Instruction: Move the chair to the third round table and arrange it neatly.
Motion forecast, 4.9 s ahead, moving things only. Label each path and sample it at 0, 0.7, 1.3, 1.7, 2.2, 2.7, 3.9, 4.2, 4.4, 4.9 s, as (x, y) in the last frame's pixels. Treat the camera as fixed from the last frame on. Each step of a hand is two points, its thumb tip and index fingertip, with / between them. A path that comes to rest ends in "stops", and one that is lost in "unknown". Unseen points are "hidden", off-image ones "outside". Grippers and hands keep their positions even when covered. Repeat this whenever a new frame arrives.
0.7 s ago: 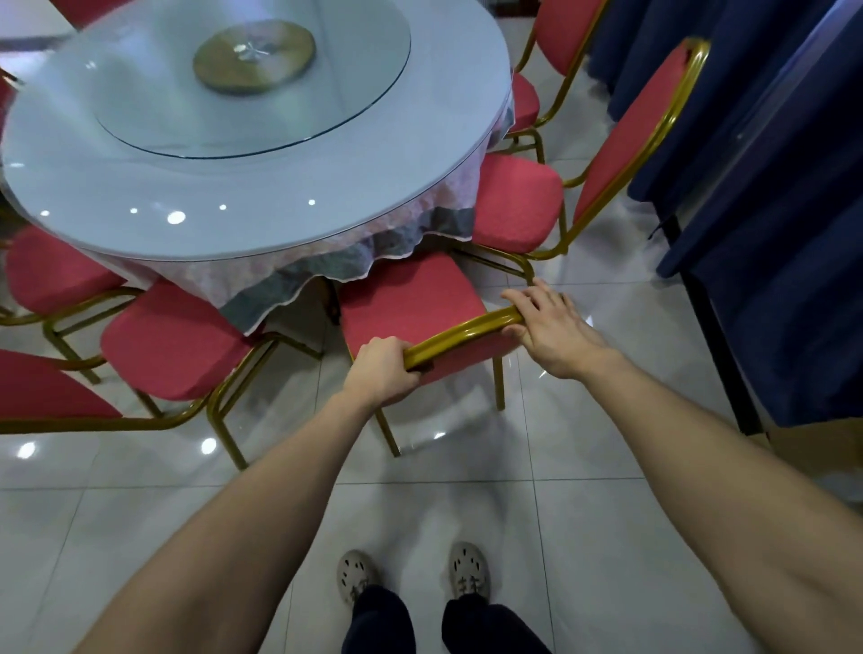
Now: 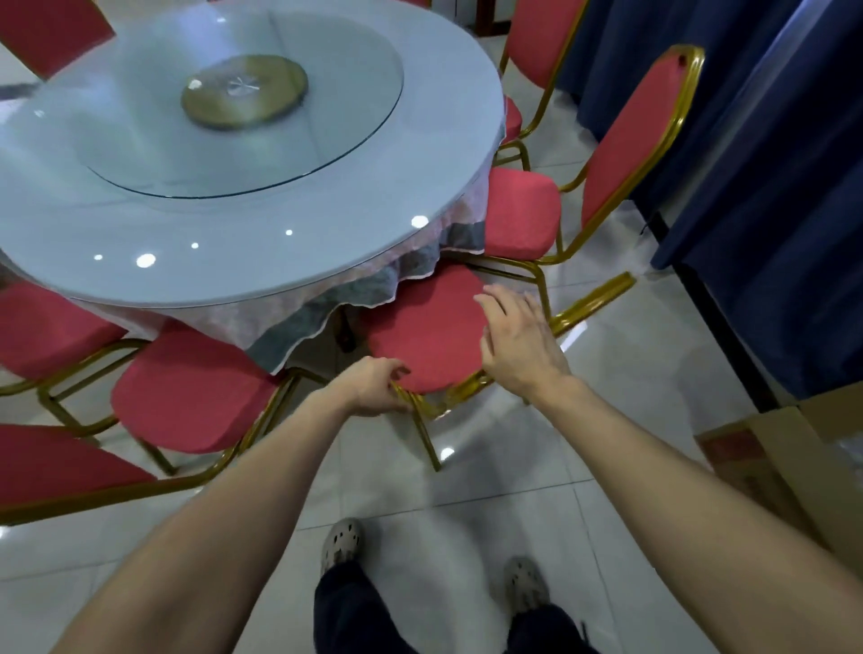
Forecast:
red padded chair with gold frame: (183, 405) (183, 405) (160, 398) (173, 431) (221, 413) (216, 404) (177, 404) stops
red padded chair with gold frame: (43, 337) (43, 337) (43, 337) (43, 337) (43, 337) (43, 337) (27, 317) (44, 316) (59, 319) (45, 332)
left hand: (415, 410)/(407, 370) (89, 386)/(108, 367) outside outside outside outside outside outside outside outside
right hand: (490, 337)/(482, 298) (165, 402)/(210, 385) outside outside outside/(88, 483) outside outside outside outside outside

